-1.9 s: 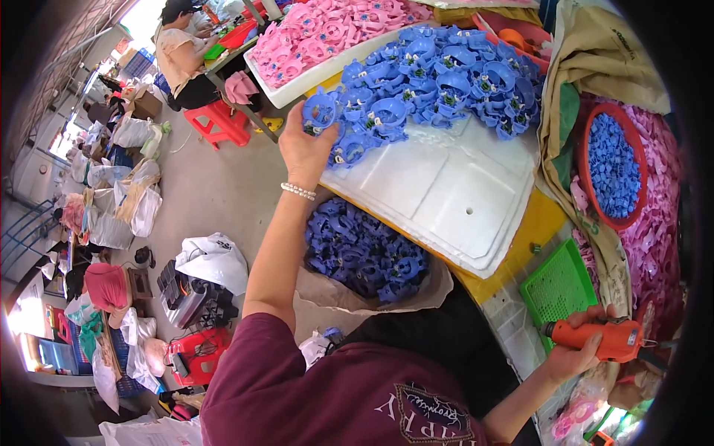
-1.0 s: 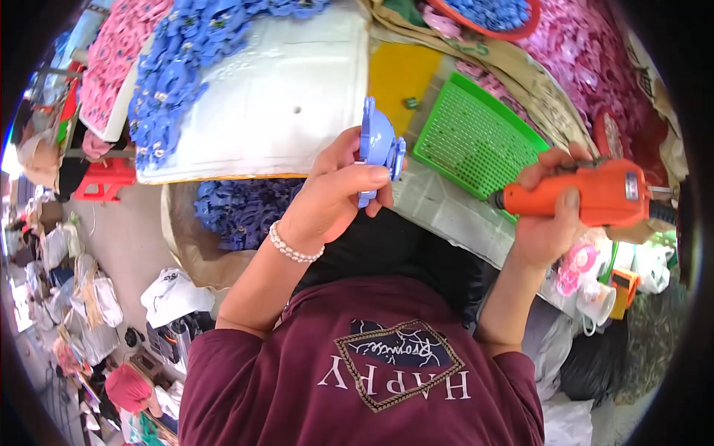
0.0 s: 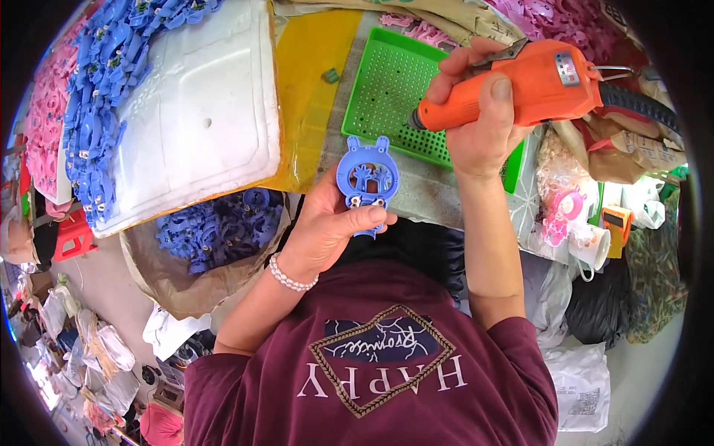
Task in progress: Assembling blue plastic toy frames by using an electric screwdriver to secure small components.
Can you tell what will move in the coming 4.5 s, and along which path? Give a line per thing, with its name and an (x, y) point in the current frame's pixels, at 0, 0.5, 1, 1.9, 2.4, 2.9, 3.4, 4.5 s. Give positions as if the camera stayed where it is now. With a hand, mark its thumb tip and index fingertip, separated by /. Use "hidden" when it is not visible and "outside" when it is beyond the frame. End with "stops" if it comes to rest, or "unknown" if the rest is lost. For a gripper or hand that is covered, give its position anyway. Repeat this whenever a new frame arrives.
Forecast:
orange electric screwdriver: (513, 89) (512, 87) (541, 126) (512, 222) (559, 168) (522, 86) (517, 83) (501, 229)
blue plastic toy frame: (367, 184) (375, 183) (376, 177) (380, 176) (388, 184) (392, 185) (393, 185) (396, 178)
left hand: (383, 208)/(375, 169) (387, 206)/(375, 170) (383, 208)/(375, 169) (389, 205)/(377, 168) (390, 213)/(383, 173) (392, 211)/(388, 176) (394, 210)/(388, 176) (399, 206)/(390, 173)
right hand: (499, 82)/(479, 42) (491, 72)/(477, 44) (586, 138)/(532, 56) (517, 249)/(484, 129) (593, 188)/(541, 81) (507, 66)/(494, 38) (499, 62)/(488, 40) (531, 272)/(469, 113)

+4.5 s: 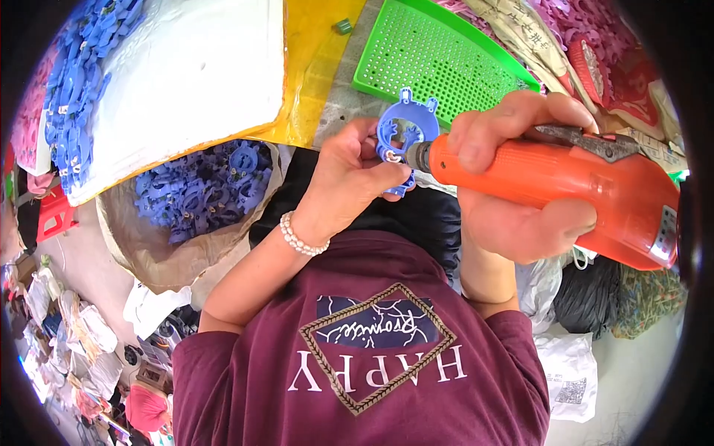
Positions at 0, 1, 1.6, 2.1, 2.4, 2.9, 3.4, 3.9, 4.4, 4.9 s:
orange electric screwdriver: (552, 184) (578, 162) (555, 138) (548, 125) (543, 124) (541, 124) (561, 117) (553, 53) (551, 57) (553, 59)
blue plastic toy frame: (405, 138) (370, 149) hidden hidden hidden hidden hidden hidden hidden hidden
blue plastic toy frame: hidden hidden hidden (59, 119) (55, 122) (43, 148) (111, 106) (332, 143) (371, 134) (378, 135)
left hand: (408, 168)/(398, 133) (368, 183)/(363, 156) (115, 169)/(104, 165) (61, 96)/(57, 123) (62, 100)/(64, 122) (32, 140)/(39, 132) (85, 139)/(136, 65) (337, 166)/(345, 114) (388, 162)/(381, 118) (395, 167)/(385, 121)
right hand: (597, 226)/(511, 67) (623, 198)/(598, 98) (578, 150)/(549, 70) (554, 127)/(539, 62) (553, 126)/(539, 64) (548, 122)/(531, 61) (555, 113)/(543, 53) (533, 30)/(532, 12) (542, 33)/(525, 13) (543, 34)/(530, 15)

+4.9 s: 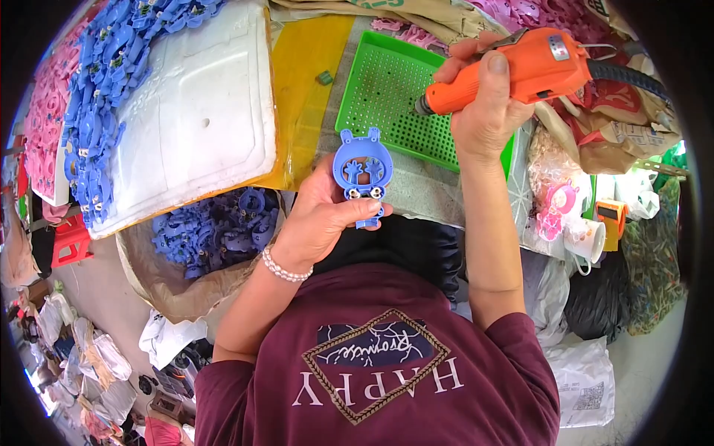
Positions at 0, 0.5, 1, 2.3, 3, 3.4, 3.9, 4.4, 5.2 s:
orange electric screwdriver: (510, 76) (541, 159) (511, 194) (511, 202) (503, 201) (500, 201) (538, 87) (508, 73) (522, 80)
blue plastic toy frame: (363, 175) (370, 173) (370, 172) (371, 174) (371, 173) (374, 171) (387, 190) (393, 188) (392, 187)
left hand: (380, 203)/(370, 161) (385, 200)/(372, 160) (387, 201)/(372, 162) (389, 200)/(372, 162) (388, 202)/(375, 163) (390, 198)/(372, 160) (399, 219)/(384, 175) (396, 214)/(388, 173) (398, 211)/(391, 177)
right hand: (494, 54)/(485, 37) (604, 186)/(530, 73) (538, 219)/(476, 107) (550, 226)/(486, 112) (529, 224)/(472, 109) (496, 221)/(447, 118) (537, 72)/(519, 44) (497, 50)/(488, 36) (512, 60)/(502, 40)

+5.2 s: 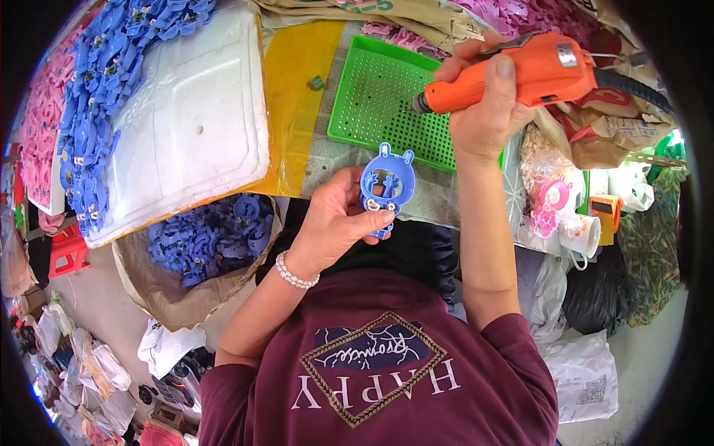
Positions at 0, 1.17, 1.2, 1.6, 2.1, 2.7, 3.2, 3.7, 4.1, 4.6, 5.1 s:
orange electric screwdriver: (511, 78) (488, 205) (486, 206) (490, 209) (537, 169) (513, 123) (511, 127) (506, 128) (506, 128) (517, 129) (513, 126)
blue plastic toy frame: (386, 188) (385, 181) (385, 181) (387, 175) (346, 199) hidden hidden hidden hidden hidden hidden
blue plastic toy frame: hidden hidden hidden hidden hidden (88, 144) (88, 144) (90, 146) (116, 130) (201, 110) (206, 111)
left hand: (392, 212)/(384, 179) (395, 207)/(381, 172) (395, 207)/(382, 172) (397, 200)/(384, 174) (349, 222)/(346, 194) (178, 235)/(165, 230) (101, 149)/(78, 149) (100, 153)/(82, 148) (132, 144)/(106, 125) (220, 123)/(186, 109) (201, 121)/(193, 118)
right hand: (500, 58)/(491, 40) (504, 229)/(452, 114) (497, 231)/(445, 117) (495, 241)/(466, 106) (565, 189)/(548, 97) (523, 130)/(503, 61) (513, 127)/(501, 70) (507, 130)/(493, 71) (508, 129)/(492, 72) (513, 133)/(499, 75) (513, 128)/(499, 70)

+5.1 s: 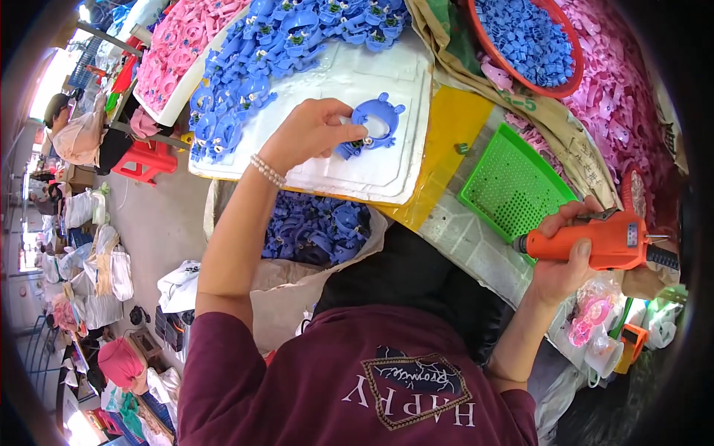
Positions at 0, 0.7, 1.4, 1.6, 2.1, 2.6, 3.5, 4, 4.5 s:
orange electric screwdriver: (587, 242) (597, 249) (605, 195) (594, 187) (592, 184) (589, 179) (608, 233) (570, 284) (570, 282)
blue plastic toy frame: (371, 126) (389, 151) (378, 140) (456, 221) (477, 228) (478, 226) (469, 234) stops
left hand: (364, 132)/(352, 124) (369, 172)/(390, 135) (373, 172)/(391, 127) (446, 241)/(463, 209) (475, 240)/(482, 225) (470, 234)/(482, 223) (467, 260)/(476, 235) stops
right hand: (586, 243)/(592, 196) (594, 250)/(609, 207) (587, 184)/(591, 162) (586, 171)/(582, 151) (602, 174)/(578, 149) (597, 170)/(578, 149) (651, 275)/(622, 189) (600, 355)/(593, 246) (614, 324)/(588, 222)

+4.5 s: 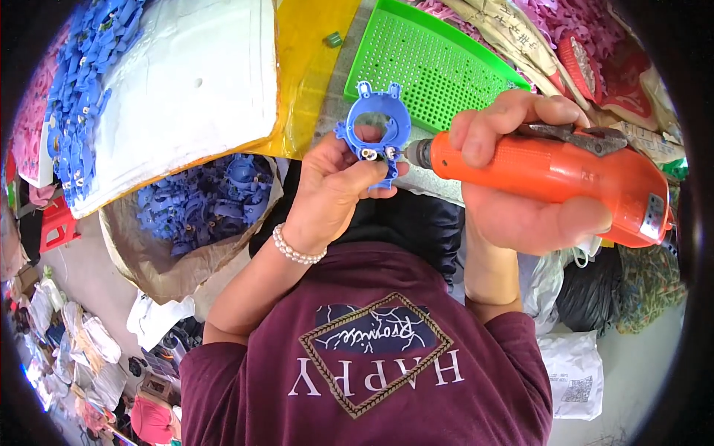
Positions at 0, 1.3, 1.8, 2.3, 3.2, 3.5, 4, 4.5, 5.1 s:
orange electric screwdriver: (549, 176) (542, 50) (531, 46) (534, 49) (574, 127) (546, 201) (514, 202) (565, 154) (551, 131)
blue plastic toy frame: (377, 132) (392, 154) (396, 157) (397, 157) (400, 149) (402, 147) (397, 143) (382, 146) hidden
left hand: (382, 164)/(384, 133) (387, 184)/(386, 149) (389, 185)/(391, 150) (391, 186)/(393, 149) (393, 183)/(396, 145) (397, 178)/(394, 147) (399, 173)/(395, 149) (380, 179)/(381, 149) (214, 214)/(193, 196)
right hand: (625, 233)/(554, 85) (557, 32)/(517, 5) (539, 27)/(505, 6) (541, 32)/(506, 9) (654, 200)/(600, 70) (604, 309)/(587, 133) (574, 291)/(523, 106) (634, 230)/(574, 68) (586, 148)/(542, 66)

